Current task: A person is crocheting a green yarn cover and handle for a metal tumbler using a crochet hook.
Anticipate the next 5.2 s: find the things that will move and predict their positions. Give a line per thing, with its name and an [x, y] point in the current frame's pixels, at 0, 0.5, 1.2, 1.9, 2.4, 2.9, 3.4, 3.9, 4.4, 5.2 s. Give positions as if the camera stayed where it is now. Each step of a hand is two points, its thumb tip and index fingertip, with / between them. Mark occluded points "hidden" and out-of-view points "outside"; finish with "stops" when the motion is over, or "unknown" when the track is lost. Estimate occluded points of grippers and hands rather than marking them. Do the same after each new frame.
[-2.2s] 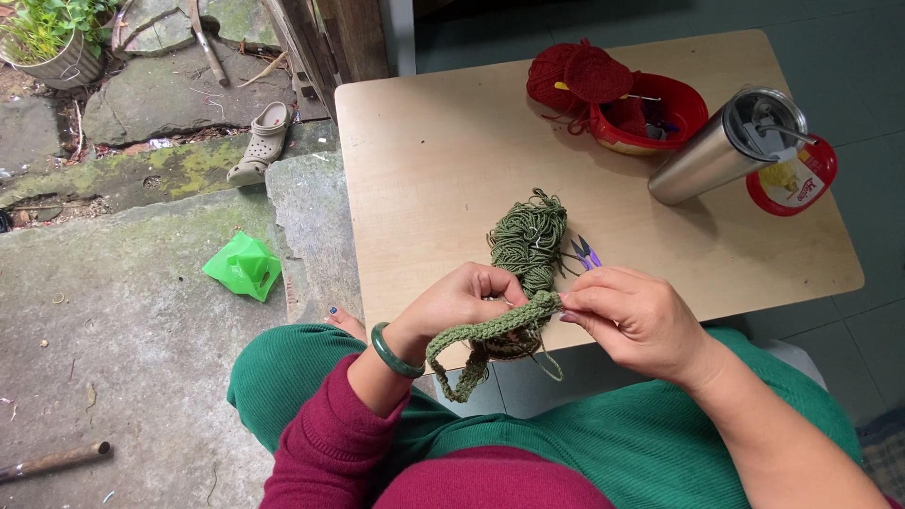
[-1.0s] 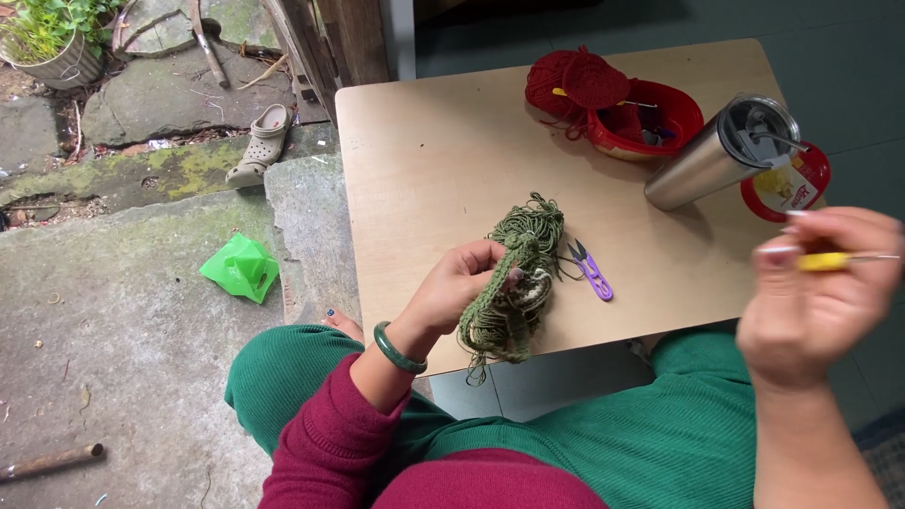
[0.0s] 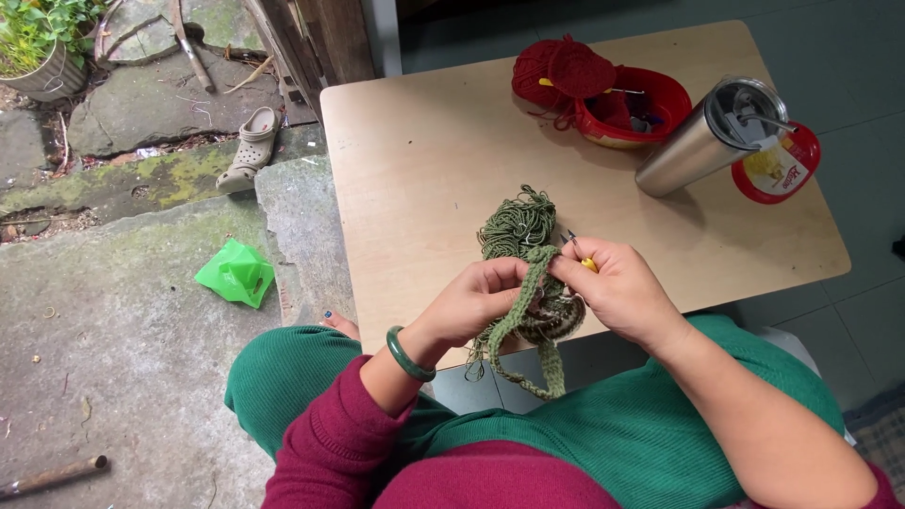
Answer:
green and white crocheted cover with strap: [540, 305] [525, 317] [528, 301] [547, 287] [540, 293] [530, 311] [506, 295] [522, 297] [517, 291] [532, 309]
yellow-handled crochet hook: [587, 263] [572, 279] [604, 273] [614, 260] [591, 252] [628, 272] [582, 282] [544, 291] [553, 282] [589, 295]
left hand: [539, 293]/[542, 289] [532, 300]/[545, 275] [531, 290]/[517, 284] [518, 268]/[522, 244] [526, 288]/[517, 264] [522, 285]/[532, 254] [501, 271]/[515, 244] [503, 265]/[518, 247] [505, 271]/[515, 246] [529, 303]/[531, 278]
right hand: [550, 261]/[559, 283] [546, 284]/[554, 300] [582, 260]/[577, 258] [592, 243]/[583, 245] [565, 231]/[554, 233] [537, 300]/[530, 292] [571, 319]/[563, 302] [556, 298]/[549, 291] [560, 297]/[561, 268] [562, 298]/[549, 279]

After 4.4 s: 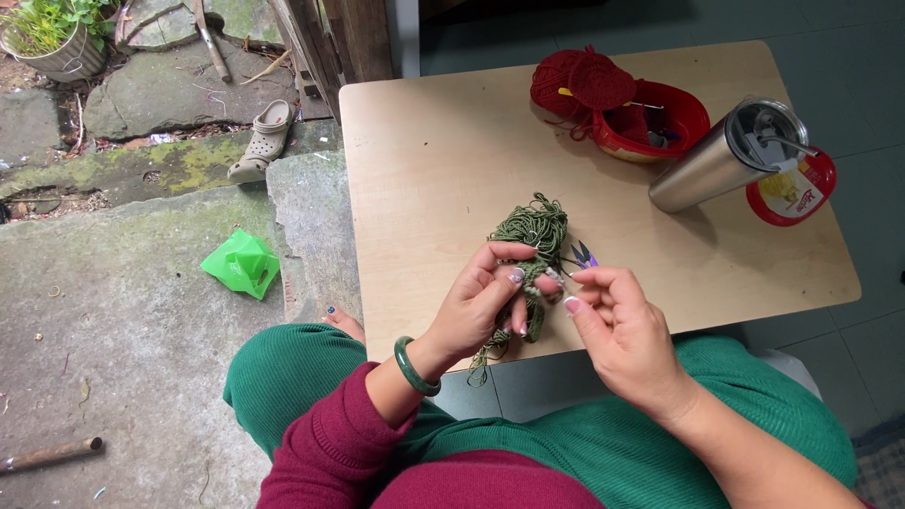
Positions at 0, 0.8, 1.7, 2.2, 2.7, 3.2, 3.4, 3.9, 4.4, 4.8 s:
green and white crocheted cover with strap: [530, 297] [544, 315] [532, 307] [536, 280] [537, 272] stops
yellow-handled crochet hook: [567, 290] [602, 305] [568, 312] [566, 308] [558, 308] [559, 308] [558, 311] [582, 358] [561, 315] [578, 349]
left hand: [519, 276]/[530, 252] [541, 310]/[545, 284] [531, 285]/[533, 267] [534, 288]/[533, 274] [537, 290]/[533, 278] [531, 293]/[529, 286] [532, 296]/[530, 290] [532, 300]/[531, 293] [529, 300]/[534, 286] [523, 293]/[532, 289]
right hand: [574, 306]/[576, 276] [574, 307]/[563, 287] [568, 319]/[556, 303] [568, 314]/[560, 294] [564, 317]/[557, 300] [565, 323]/[556, 307] [565, 321]/[557, 311] [568, 321]/[559, 313] stops

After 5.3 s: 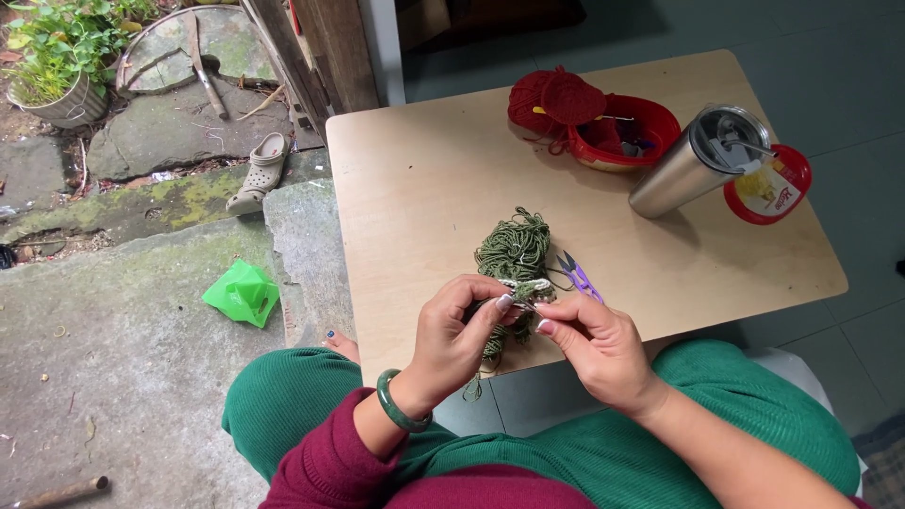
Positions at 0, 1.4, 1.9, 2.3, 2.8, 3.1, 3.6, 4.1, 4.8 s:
green and white crocheted cover with strap: [520, 303] [525, 311] [541, 331] [523, 306] [518, 282] [521, 281] [517, 272] [528, 310] [513, 323]
yellow-handled crochet hook: [534, 311] [577, 327] [590, 305] [601, 298] [545, 309] [546, 308] [582, 317] [586, 320] [548, 313]
left hand: [505, 299]/[509, 298] [513, 306]/[519, 285] [518, 299]/[530, 286] [518, 300]/[520, 281] [518, 302]/[519, 288] [514, 303]/[515, 294] [526, 311]/[548, 310] [533, 314]/[534, 299] [519, 305]/[525, 285]
right hand: [543, 322]/[537, 316] [590, 340]/[575, 324] [550, 318]/[551, 273] [569, 304]/[591, 268] [560, 319]/[549, 307] [562, 319]/[546, 295] [541, 323]/[553, 312] [555, 325]/[549, 307] [558, 323]/[535, 279]

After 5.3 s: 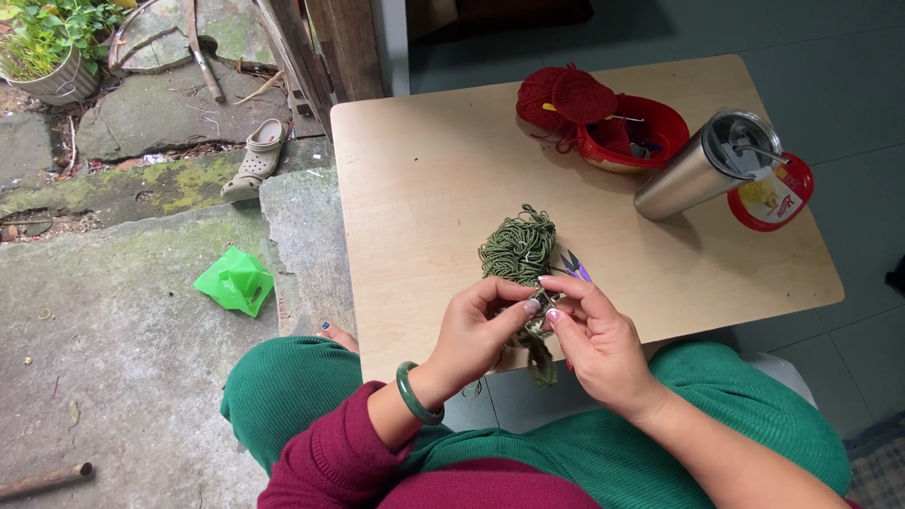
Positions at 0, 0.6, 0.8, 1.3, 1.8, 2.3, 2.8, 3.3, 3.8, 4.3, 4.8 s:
green and white crocheted cover with strap: [534, 325] [527, 320] [535, 312] [534, 309] [521, 327] [516, 332] [506, 290] [509, 279] [525, 285] [524, 341] [531, 309]
yellow-handled crochet hook: [550, 304] [542, 319] [575, 360] [549, 322] [580, 332] [563, 330] [672, 329] [590, 333] [601, 332] [599, 346] [608, 336]
left hand: [532, 307]/[532, 293] [520, 304]/[532, 303] [521, 309]/[534, 303] [515, 306]/[527, 288] [519, 305]/[525, 290] [519, 310]/[526, 304] [482, 283]/[507, 265] [516, 328]/[516, 335] [526, 302]/[532, 298] [530, 310]/[536, 288] [531, 307]/[533, 299]
right hand: [557, 316]/[544, 281] [557, 326]/[543, 294] [556, 320]/[552, 288] [557, 325]/[556, 286] [565, 327]/[576, 271] [581, 332]/[563, 280] [663, 303]/[632, 257] [538, 337]/[537, 315] [559, 320]/[551, 326] [554, 332]/[552, 339] [557, 331]/[563, 316]

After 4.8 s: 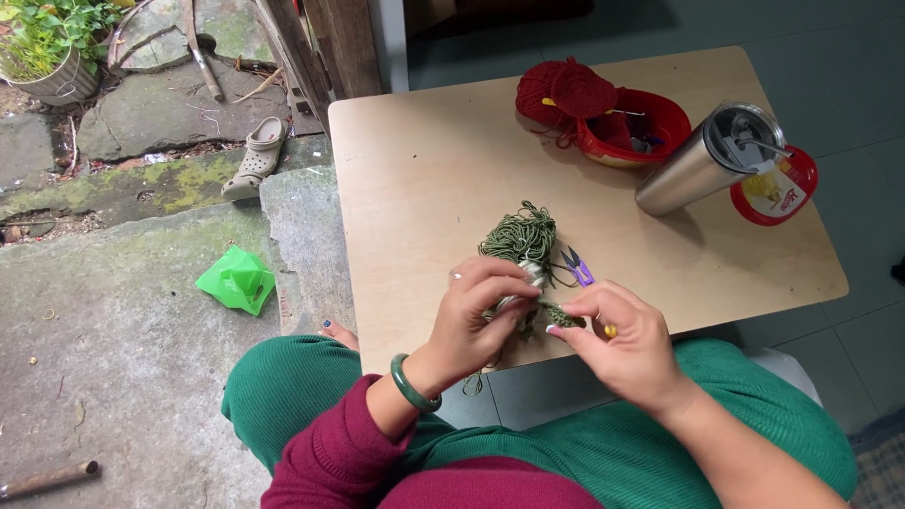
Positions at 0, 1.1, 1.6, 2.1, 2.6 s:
green and white crocheted cover with strap: [532, 303] [549, 316] [543, 309] [545, 314] [537, 322]
yellow-handled crochet hook: [609, 329] [614, 312] [586, 302] [557, 325] [582, 366]
right hand: [558, 325]/[564, 310] [564, 311]/[563, 300] [595, 308]/[594, 288] [563, 329]/[547, 283] [565, 328]/[534, 304]

